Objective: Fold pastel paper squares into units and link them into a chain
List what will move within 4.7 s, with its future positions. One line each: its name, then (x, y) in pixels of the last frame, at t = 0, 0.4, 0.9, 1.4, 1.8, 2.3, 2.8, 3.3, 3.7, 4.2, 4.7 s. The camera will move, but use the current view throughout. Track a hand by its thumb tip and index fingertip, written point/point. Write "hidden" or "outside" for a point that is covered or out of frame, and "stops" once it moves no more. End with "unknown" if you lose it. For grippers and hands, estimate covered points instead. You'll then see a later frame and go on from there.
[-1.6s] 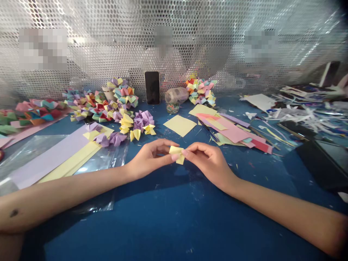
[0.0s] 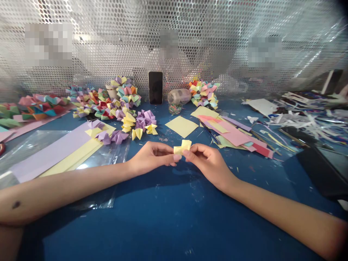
folded yellow origami unit: (183, 148) (182, 152) (186, 164) (184, 171) (172, 164) (182, 148) (181, 151) (181, 156) stops
left hand: (180, 156)/(180, 158) (178, 161)/(174, 166) (179, 153)/(178, 160) (181, 163)/(178, 165) (179, 154)/(176, 153) (176, 153)/(173, 144) (177, 153)/(176, 146) (177, 157)/(174, 151) (176, 160)/(177, 154) (182, 168)/(177, 162) (180, 165)/(174, 162)
right hand: (184, 153)/(188, 160) (181, 155)/(188, 164) (188, 158)/(188, 160) (189, 161)/(187, 163) (185, 168)/(183, 167) (190, 150)/(194, 145) (184, 156)/(183, 145) (182, 158)/(186, 152) (180, 160)/(184, 154) (183, 158)/(180, 151) (182, 160)/(178, 149)

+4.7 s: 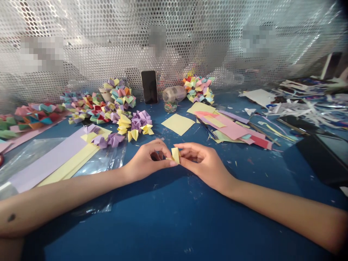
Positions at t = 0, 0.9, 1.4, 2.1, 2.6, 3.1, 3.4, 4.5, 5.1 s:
left hand: (176, 163)/(171, 161) (176, 161)/(170, 161) (175, 156)/(170, 158) (171, 153)/(170, 144) (171, 152)/(171, 147) (172, 152)/(175, 151) (171, 153)/(177, 141) (174, 158)/(179, 145) (173, 158)/(180, 145)
right hand: (178, 158)/(174, 147) (176, 162)/(172, 149) (175, 164)/(171, 144) (176, 163)/(171, 145) (176, 160)/(171, 149) (176, 163)/(172, 154) (180, 156)/(176, 153) (184, 163)/(175, 158) (184, 160)/(175, 159)

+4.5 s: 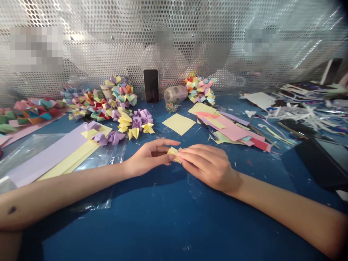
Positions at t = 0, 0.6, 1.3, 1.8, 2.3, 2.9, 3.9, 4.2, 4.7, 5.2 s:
folded yellow origami unit: (174, 154) (175, 156) (175, 158) (173, 157) (173, 161) (175, 152) (173, 158) (175, 156) (180, 157) (179, 157)
left hand: (175, 157)/(180, 144) (173, 157)/(180, 145) (175, 161)/(181, 147) (172, 159)/(180, 144) (175, 155)/(180, 146) (173, 153)/(176, 149) (176, 160)/(170, 148) (174, 158)/(172, 152) (174, 156)/(172, 157) (176, 155)/(169, 153)
right hand: (185, 162)/(176, 157) (185, 159)/(176, 158) (186, 159)/(178, 153) (184, 163)/(178, 162) (182, 166)/(177, 165) (177, 161)/(184, 144) (179, 160)/(173, 141) (181, 158)/(180, 138) (185, 155)/(183, 140) (181, 158)/(178, 144)

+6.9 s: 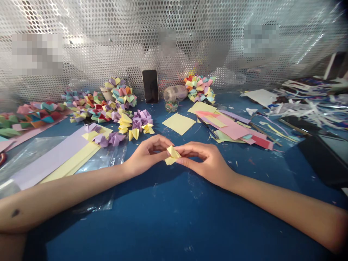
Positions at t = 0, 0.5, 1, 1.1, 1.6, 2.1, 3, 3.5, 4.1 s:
folded yellow origami unit: (172, 154) (172, 155) (172, 155) (171, 156) (172, 159) (171, 160) (174, 163) (175, 156) (176, 157)
left hand: (173, 153)/(173, 148) (171, 151)/(172, 146) (172, 154)/(171, 150) (171, 153)/(171, 149) (173, 157)/(172, 152) (173, 158)/(172, 154) (174, 158)/(166, 153) (172, 152)/(163, 149) (175, 158)/(176, 154)
right hand: (178, 161)/(172, 151) (180, 160)/(174, 152) (181, 158)/(174, 153) (180, 158)/(174, 153) (179, 161)/(174, 156) (180, 161)/(176, 160) (178, 160)/(179, 154) (176, 164)/(181, 146) (182, 159)/(176, 152)

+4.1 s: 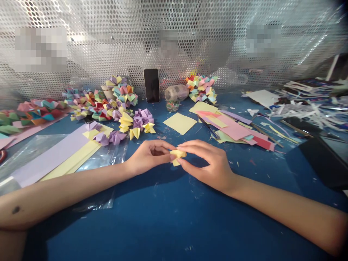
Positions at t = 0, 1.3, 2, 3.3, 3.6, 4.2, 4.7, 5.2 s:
folded yellow origami unit: (177, 157) (177, 158) (176, 162) (179, 151) (177, 149) (177, 154) (176, 161) (177, 163)
left hand: (177, 157)/(177, 153) (176, 154)/(177, 156) (177, 155)/(177, 160) (178, 156)/(179, 158) (175, 150)/(178, 157) (175, 154)/(173, 162) (177, 160)/(171, 168) (176, 162)/(171, 169)
right hand: (183, 159)/(178, 152) (183, 158)/(182, 145) (182, 154)/(184, 148) (182, 155)/(177, 144) (184, 149)/(182, 144) (187, 161)/(182, 155) (183, 166)/(180, 167) (184, 164)/(182, 166)

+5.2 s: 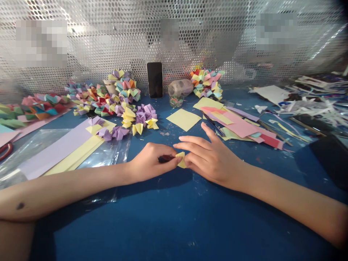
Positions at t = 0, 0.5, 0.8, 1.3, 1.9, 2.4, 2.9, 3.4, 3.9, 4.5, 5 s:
folded yellow origami unit: (181, 159) (184, 156) (185, 158) (178, 152) (179, 151) (180, 153) (179, 154) (179, 155) (181, 153) (181, 147) (179, 158)
left hand: (180, 159)/(175, 166) (178, 161)/(179, 158) (179, 163)/(179, 162) (180, 157)/(182, 148) (181, 156)/(181, 146) (180, 158)/(179, 150) (180, 158)/(179, 149) (180, 157)/(178, 153) (181, 157)/(177, 152) (180, 149)/(175, 147) (181, 152)/(174, 149)
right hand: (188, 161)/(186, 163) (194, 157)/(190, 164) (196, 159)/(194, 168) (188, 157)/(186, 148) (190, 153)/(182, 145) (186, 154)/(181, 150) (186, 156)/(182, 150) (187, 156)/(182, 151) (188, 153)/(186, 149) (184, 155)/(182, 136) (183, 159)/(178, 153)

